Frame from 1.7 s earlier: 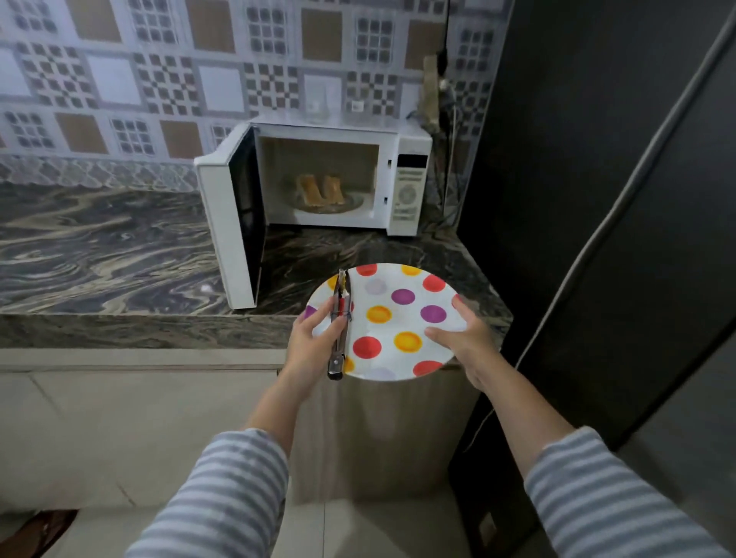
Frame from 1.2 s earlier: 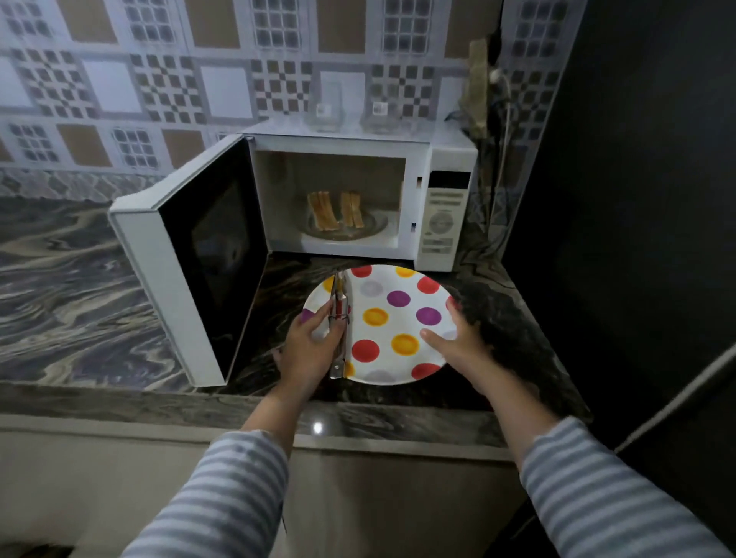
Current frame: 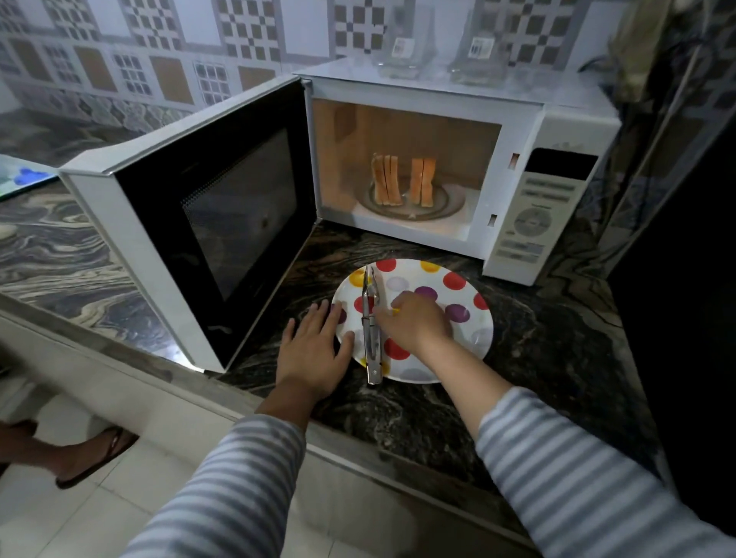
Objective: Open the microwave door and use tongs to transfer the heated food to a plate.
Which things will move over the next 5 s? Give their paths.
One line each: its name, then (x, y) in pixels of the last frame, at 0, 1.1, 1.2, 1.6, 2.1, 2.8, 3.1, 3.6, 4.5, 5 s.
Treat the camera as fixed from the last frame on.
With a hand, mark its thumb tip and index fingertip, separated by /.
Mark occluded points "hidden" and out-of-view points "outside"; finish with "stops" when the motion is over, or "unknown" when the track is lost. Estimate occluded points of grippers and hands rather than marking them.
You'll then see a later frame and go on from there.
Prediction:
metal tongs: (371, 324) (426, 284) (426, 284) (424, 294) (422, 270) (428, 292) (417, 264) (389, 202) (413, 259) (409, 341)
toasted sandwich (thicker): (386, 179) (386, 179) (386, 179) (386, 179) (386, 179) (386, 179) (386, 179) (386, 179) (406, 235) (398, 309)
left hand: (349, 331)/(337, 298) (421, 337)/(403, 330) (416, 337)/(406, 337) (407, 335)/(405, 347) (422, 310)/(421, 320) (362, 315)/(344, 277) (354, 322)/(346, 285) (354, 317)/(346, 278) (357, 321)/(348, 283) (357, 325)/(346, 287)
right hand: (375, 300)/(393, 310) (422, 283)/(424, 289) (422, 280)/(422, 287) (423, 269)/(412, 281) (413, 252)/(413, 261) (407, 290)/(425, 281) (400, 263)/(426, 259) (365, 194)/(392, 204) (406, 270)/(423, 270) (403, 353)/(429, 332)

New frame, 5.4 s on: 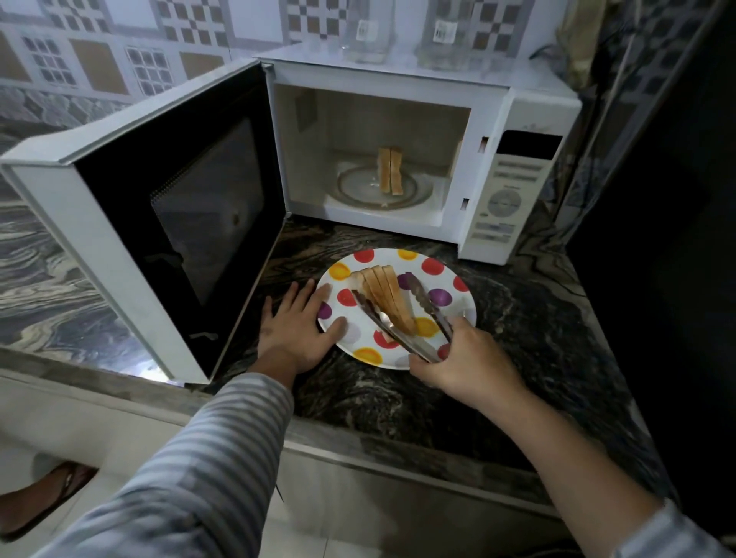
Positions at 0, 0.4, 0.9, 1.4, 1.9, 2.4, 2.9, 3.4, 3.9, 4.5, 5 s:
metal tongs: (412, 322) (409, 204) (394, 188) (401, 187) (444, 279) (439, 314) (442, 261) (342, 282) (373, 288) (371, 284) (366, 292)
toasted sandwich (thinner): (390, 171) (390, 171) (389, 166) (397, 164) (433, 251) (434, 290) (439, 295) stops
left hand: (343, 317)/(327, 279) (346, 316)/(316, 273) (343, 311)/(319, 270) (344, 312)/(320, 271) (346, 318)/(320, 276) (344, 319)/(319, 276) (371, 300)/(329, 227) (330, 294)/(335, 266) (331, 290)/(337, 267) (346, 287)/(352, 263) (344, 308)/(336, 248)
right hand: (403, 357)/(436, 329) (397, 220)/(422, 225) (383, 189)/(391, 202) (394, 190)/(409, 199) (447, 298)/(454, 289) (441, 337)/(461, 318) (452, 294)/(474, 279) (352, 296)/(359, 287) (403, 305)/(408, 286) (400, 293)/(397, 265) (380, 308)/(393, 306)

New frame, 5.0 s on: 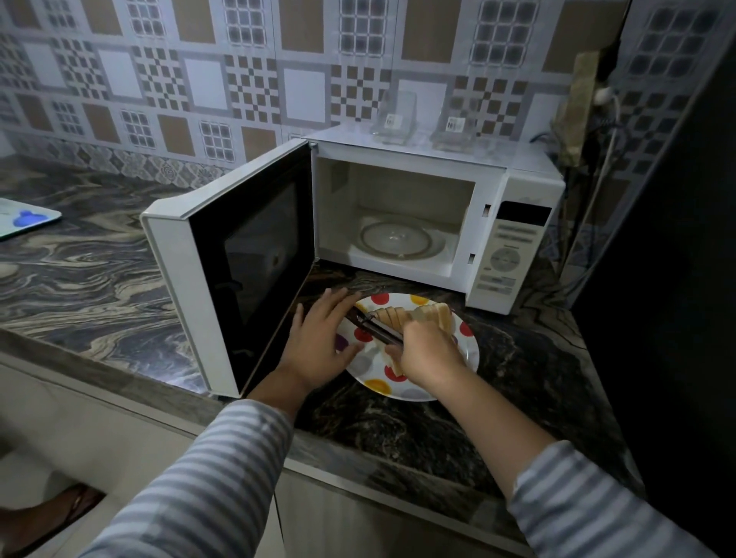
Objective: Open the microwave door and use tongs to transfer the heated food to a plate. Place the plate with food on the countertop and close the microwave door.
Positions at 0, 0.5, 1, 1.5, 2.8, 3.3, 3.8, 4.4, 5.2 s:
polka dot plate: (407, 346) (407, 346) (407, 346) (407, 350) outside outside outside (158, 283) (221, 277)
metal tongs: (379, 329) (364, 346) (361, 353) (361, 353) outside outside outside outside (77, 216)
toasted sandwich (thicker): (392, 326) (392, 326) (392, 326) (392, 326) outside outside outside (55, 252) (143, 232)
toasted sandwich (thinner): (435, 316) (435, 316) (435, 316) (435, 316) outside outside outside (140, 264) (213, 261)
left hand: (360, 341)/(356, 288) (352, 357)/(333, 328) (344, 340)/(344, 317) (349, 335)/(351, 316) outside outside outside (62, 247)/(67, 238) (147, 240)/(155, 226)
right hand: (391, 342)/(402, 342) (362, 361)/(390, 369) (465, 325)/(467, 316) (462, 349)/(462, 331) outside/(376, 544) outside/(95, 556) (32, 435)/(65, 375) (178, 270)/(198, 246) (236, 262)/(251, 243)

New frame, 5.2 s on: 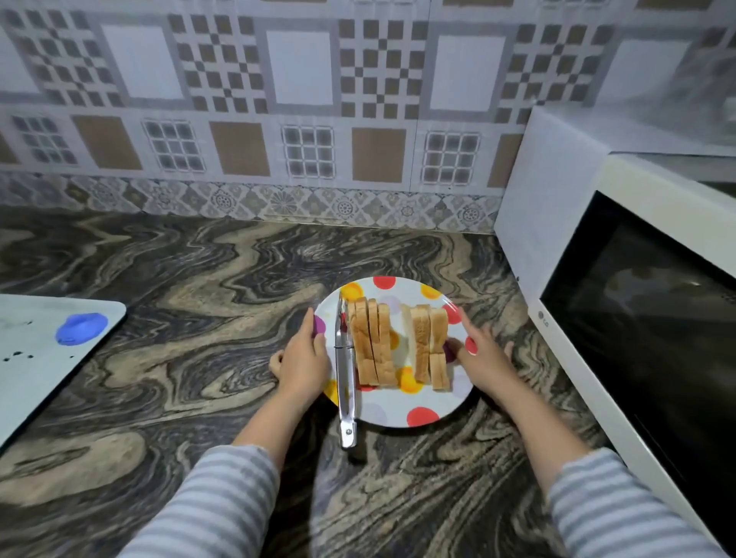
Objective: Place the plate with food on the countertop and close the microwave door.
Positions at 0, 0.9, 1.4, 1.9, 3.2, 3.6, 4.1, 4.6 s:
metal tongs: (345, 370) (361, 400) (361, 400) (361, 400) hidden hidden hidden hidden
white microwave door: (650, 345) (650, 345) (650, 345) (676, 360) (620, 261) (617, 254) (616, 250) (625, 249)
left hand: (312, 331)/(306, 304) (324, 338)/(312, 313) (370, 301)/(366, 277) outside outside outside outside outside
right hand: (452, 339)/(456, 305) (456, 341)/(453, 312) (509, 377)/(513, 341) outside outside outside outside outside

